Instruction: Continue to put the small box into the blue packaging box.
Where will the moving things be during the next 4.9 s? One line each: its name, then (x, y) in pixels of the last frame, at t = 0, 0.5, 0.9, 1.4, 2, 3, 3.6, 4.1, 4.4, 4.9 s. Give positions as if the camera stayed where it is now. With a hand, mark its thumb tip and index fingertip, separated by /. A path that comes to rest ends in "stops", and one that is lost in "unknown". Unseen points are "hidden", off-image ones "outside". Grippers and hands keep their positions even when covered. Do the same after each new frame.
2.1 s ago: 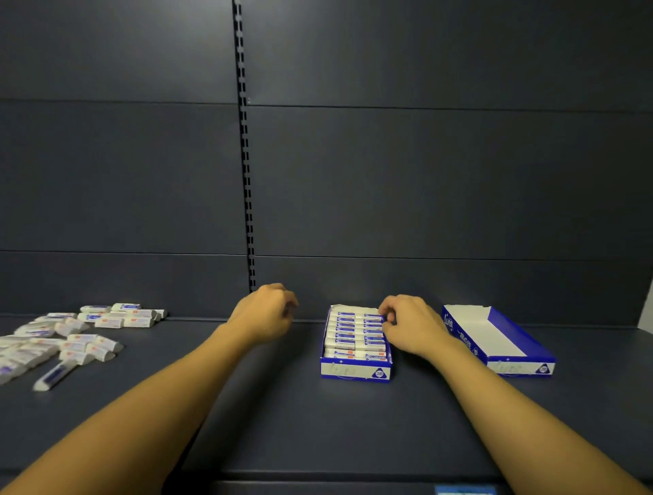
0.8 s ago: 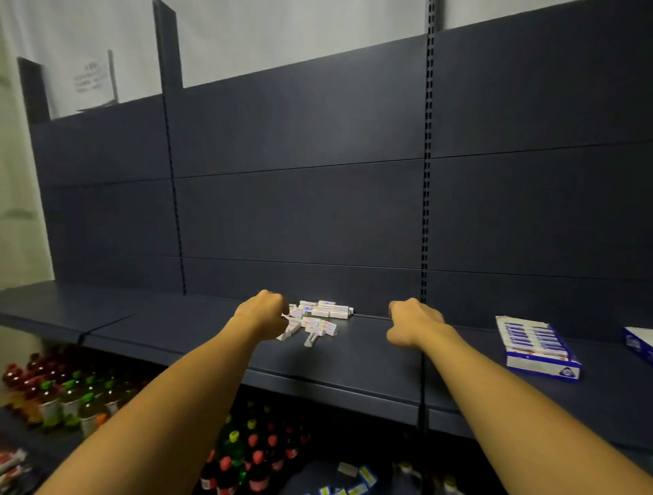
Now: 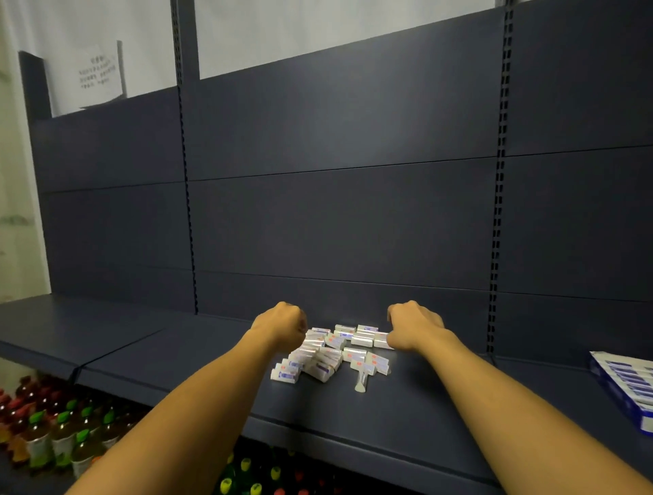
small white eraser box: (320, 331) (320, 331) (320, 331) (322, 330) (308, 323) (306, 308) (376, 323) (446, 342) (486, 354) (549, 360)
small white eraser box: (367, 329) (367, 329) (367, 329) (367, 329) hidden (354, 315) (425, 337) (508, 370) (570, 400) outside
left hand: (296, 330)/(301, 328) (298, 323)/(304, 324) (309, 326)/(313, 329) (311, 332)/(316, 332) (303, 329)/(305, 324) (305, 313)/(307, 306) (370, 323)/(376, 318) (438, 342)/(441, 334) (473, 353)/(475, 347) (531, 358)/(536, 353)
right hand: (397, 334)/(394, 327) (383, 321)/(377, 315) (378, 325)/(372, 320) (380, 332)/(374, 328) (357, 325)/(354, 323) (351, 315)/(351, 311) (418, 335)/(416, 330) (506, 370)/(502, 363) (584, 404)/(577, 399) outside

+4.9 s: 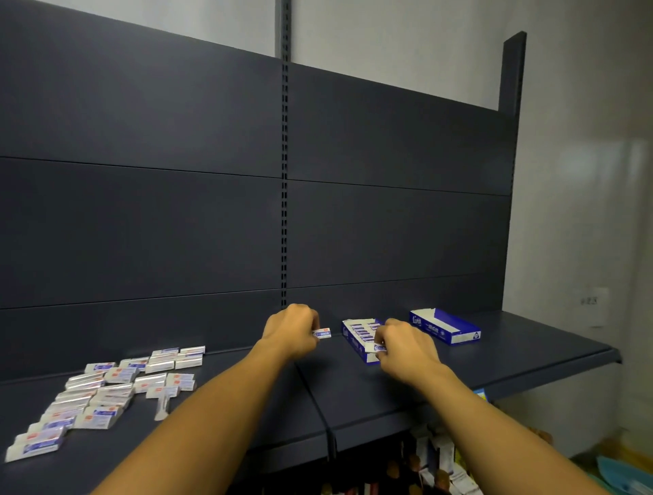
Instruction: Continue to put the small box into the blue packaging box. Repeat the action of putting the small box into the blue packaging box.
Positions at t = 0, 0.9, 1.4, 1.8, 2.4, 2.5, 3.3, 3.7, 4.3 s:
small white eraser box: (321, 333) (357, 317) (368, 330) (369, 336) (372, 342) stops
small white eraser box: (380, 348) (391, 317) (386, 325) (387, 330) (388, 337) (388, 338) (388, 343) stops
left hand: (311, 334)/(313, 330) (355, 320)/(354, 316) (368, 335)/(365, 328) (371, 338)/(366, 330) (372, 346)/(370, 337) (373, 346)/(369, 338) (373, 345)/(368, 339) (374, 344)/(370, 339) (374, 344)/(374, 338)
right hand: (381, 351)/(380, 341) (388, 321)/(389, 314) (384, 330)/(385, 324) (386, 335)/(387, 327) (387, 341)/(385, 332) (387, 343)/(385, 333) (388, 347)/(383, 337) stops

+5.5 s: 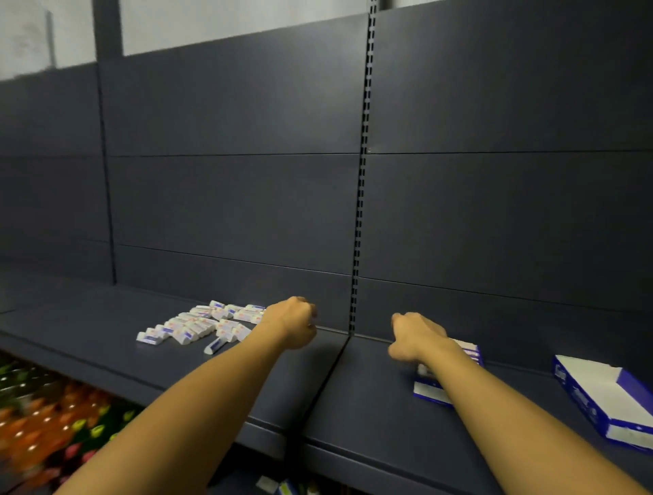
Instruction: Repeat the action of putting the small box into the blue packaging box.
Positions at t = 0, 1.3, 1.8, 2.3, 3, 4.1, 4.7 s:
small white eraser box: hidden (216, 305) (216, 305) (216, 305) (219, 304) (202, 282) (248, 287)
small white eraser box: hidden (235, 308) (235, 308) (235, 308) (235, 308) (232, 296) (270, 294)
left hand: (312, 325)/(314, 312) (163, 314)/(179, 307) (182, 299)/(193, 298) (206, 292)/(216, 294) (212, 301)/(221, 301) (198, 283)/(204, 280) (243, 289)/(249, 284)
right hand: (397, 346)/(398, 330) (239, 316)/(242, 311) (244, 301)/(240, 296) (253, 301)/(245, 300) (239, 307)/(233, 304) (231, 298)/(233, 293) (266, 297)/(270, 293)

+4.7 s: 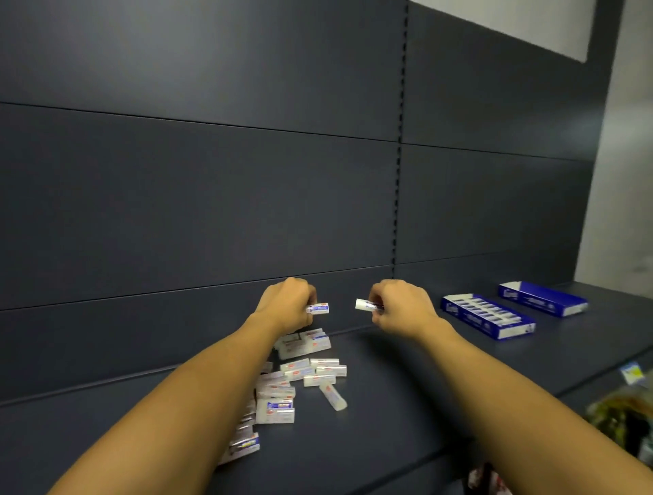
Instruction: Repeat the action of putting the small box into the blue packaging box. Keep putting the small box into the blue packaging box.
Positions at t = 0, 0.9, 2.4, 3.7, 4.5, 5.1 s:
small white eraser box: (317, 308) (463, 311) (483, 299) (502, 321) stops
small white eraser box: (366, 305) (522, 324) (507, 289) (507, 311) (514, 318) (513, 320)
left hand: (310, 313)/(312, 304) (453, 313)/(452, 304) (480, 301)/(478, 296) (499, 322)/(494, 315) (493, 323)/(491, 320) (497, 320)/(496, 320)
right hand: (376, 309)/(373, 303) (541, 326)/(533, 320) (509, 297)/(509, 289) (512, 312)/(507, 304) (519, 319)/(514, 313) (518, 321)/(514, 317)

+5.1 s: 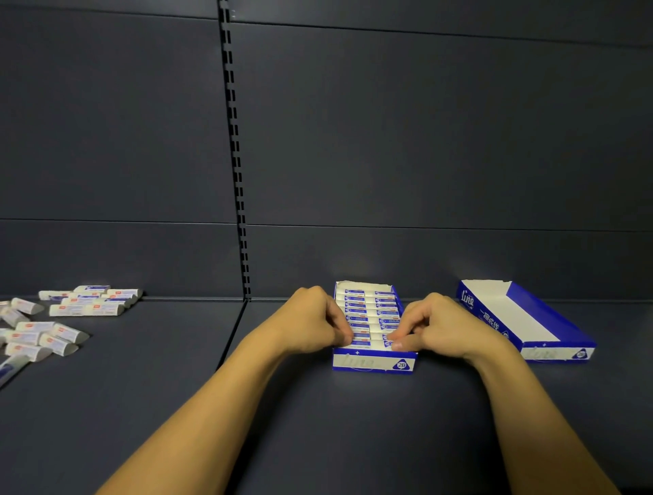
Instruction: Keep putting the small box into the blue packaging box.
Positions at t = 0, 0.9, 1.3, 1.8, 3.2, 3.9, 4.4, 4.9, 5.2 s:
left hand: (350, 337)/(349, 335) (283, 283)/(292, 280) (168, 301)/(181, 298) outside/(9, 305) outside outside outside outside outside
right hand: (390, 347)/(390, 340) (388, 288)/(384, 282) (315, 304)/(305, 288) (176, 321)/(184, 302) (49, 291)/(38, 296) (27, 293)/(39, 297) (23, 306)/(26, 303) (35, 298)/(26, 300) (22, 315)/(33, 305)

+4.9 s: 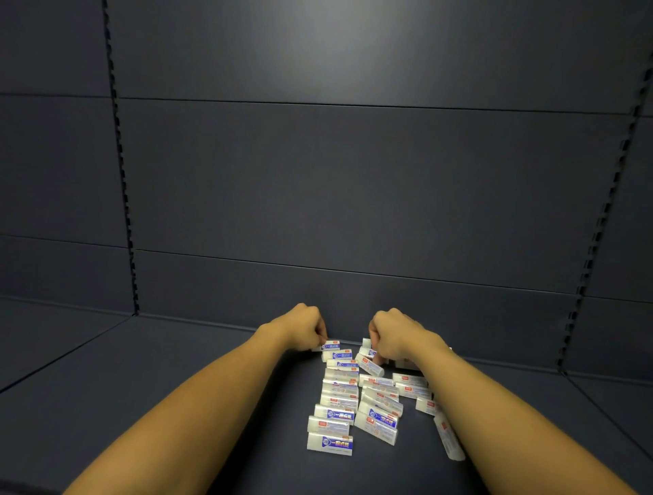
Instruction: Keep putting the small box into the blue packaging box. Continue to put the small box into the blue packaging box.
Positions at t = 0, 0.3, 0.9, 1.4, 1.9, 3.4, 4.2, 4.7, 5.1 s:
small white eraser box: (331, 345) (328, 346) (387, 317) (527, 366) outside outside outside outside outside
small white eraser box: (368, 352) (374, 357) (445, 344) (645, 414) outside outside outside outside outside
left hand: (320, 341)/(322, 342) (320, 349)/(320, 345) (378, 317)/(383, 314) (513, 366)/(512, 357) outside outside outside outside outside
right hand: (383, 348)/(378, 349) (378, 365)/(379, 354) (449, 352)/(450, 341) outside outside outside outside outside outside

